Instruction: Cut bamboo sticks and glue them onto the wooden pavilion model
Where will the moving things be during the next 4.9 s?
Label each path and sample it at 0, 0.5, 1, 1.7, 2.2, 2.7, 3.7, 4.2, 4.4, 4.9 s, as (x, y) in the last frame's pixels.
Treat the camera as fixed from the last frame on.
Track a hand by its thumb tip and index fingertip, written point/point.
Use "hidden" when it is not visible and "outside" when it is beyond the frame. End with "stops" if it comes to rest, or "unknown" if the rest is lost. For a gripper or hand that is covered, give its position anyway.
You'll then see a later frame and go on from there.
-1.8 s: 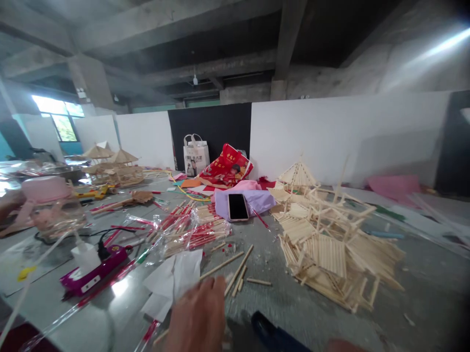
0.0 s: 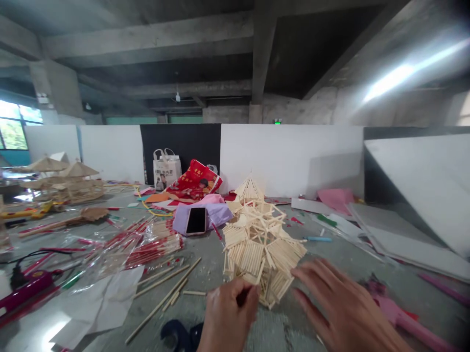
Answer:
short bamboo stick: (260, 273) (263, 269) (263, 265) (262, 263) (262, 264) (261, 265) hidden hidden hidden hidden
left hand: (256, 285)/(258, 309) (264, 279)/(268, 298) (268, 273)/(267, 298) (263, 270)/(262, 290) (254, 270)/(265, 283) (256, 274)/(264, 286) (262, 273)/(261, 291) (256, 272)/(262, 290) (258, 275)/(260, 293) (258, 279)/(262, 292)
right hand: (301, 291)/(294, 288) (280, 271)/(270, 260) (278, 267)/(264, 254) (273, 268)/(264, 257) (270, 268)/(263, 253) (267, 270)/(261, 253) (267, 277)/(262, 256) (265, 278)/(260, 258) (265, 277)/(260, 257) (262, 275)/(262, 250)

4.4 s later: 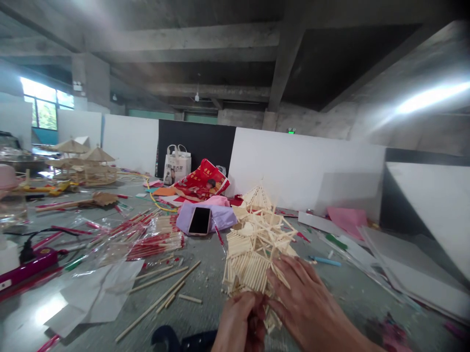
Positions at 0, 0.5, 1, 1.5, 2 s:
left hand: (262, 293)/(262, 313) (261, 297)/(264, 314) (261, 296)/(266, 312) (259, 302)/(267, 302) (260, 301)/(265, 306)

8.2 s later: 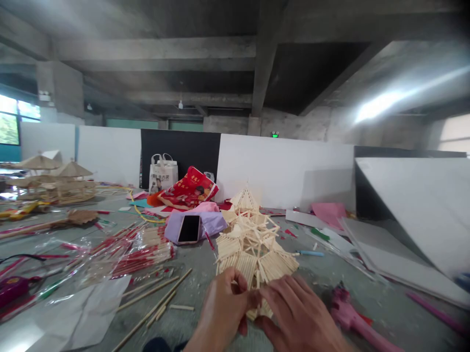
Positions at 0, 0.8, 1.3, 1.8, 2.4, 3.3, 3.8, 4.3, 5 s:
left hand: (261, 288)/(245, 290) (256, 283)/(246, 281) (248, 284)/(250, 272) (251, 277)/(255, 267) (247, 279)/(257, 276) (235, 299)/(246, 295) (235, 295)/(245, 293) (241, 291)/(247, 293) (243, 296)/(251, 296)
right hand: (263, 309)/(261, 300) (263, 284)/(258, 288) (258, 289)/(260, 282) (264, 276)/(259, 280) (263, 274)/(257, 278) (253, 285)/(252, 273) (252, 280)/(251, 277) (253, 281)/(252, 277) (257, 284)/(253, 277)

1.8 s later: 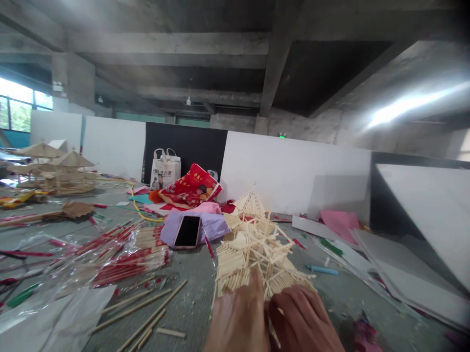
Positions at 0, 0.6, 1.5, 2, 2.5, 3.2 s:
left hand: (259, 308)/(264, 293) (254, 311)/(265, 306) (237, 334)/(251, 328) (237, 326)/(249, 324) (245, 322)/(252, 325) (247, 332)/(257, 331)
right hand: (277, 310)/(269, 313) (276, 308)/(267, 310) (261, 321)/(261, 303) (262, 315)/(259, 308) (262, 317)/(260, 308) (267, 320)/(261, 307)

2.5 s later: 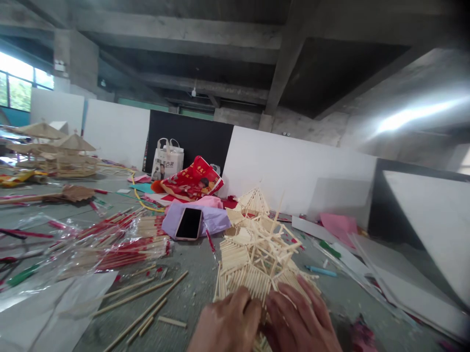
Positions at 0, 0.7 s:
left hand: (248, 317)/(254, 320) (250, 327)/(260, 327)

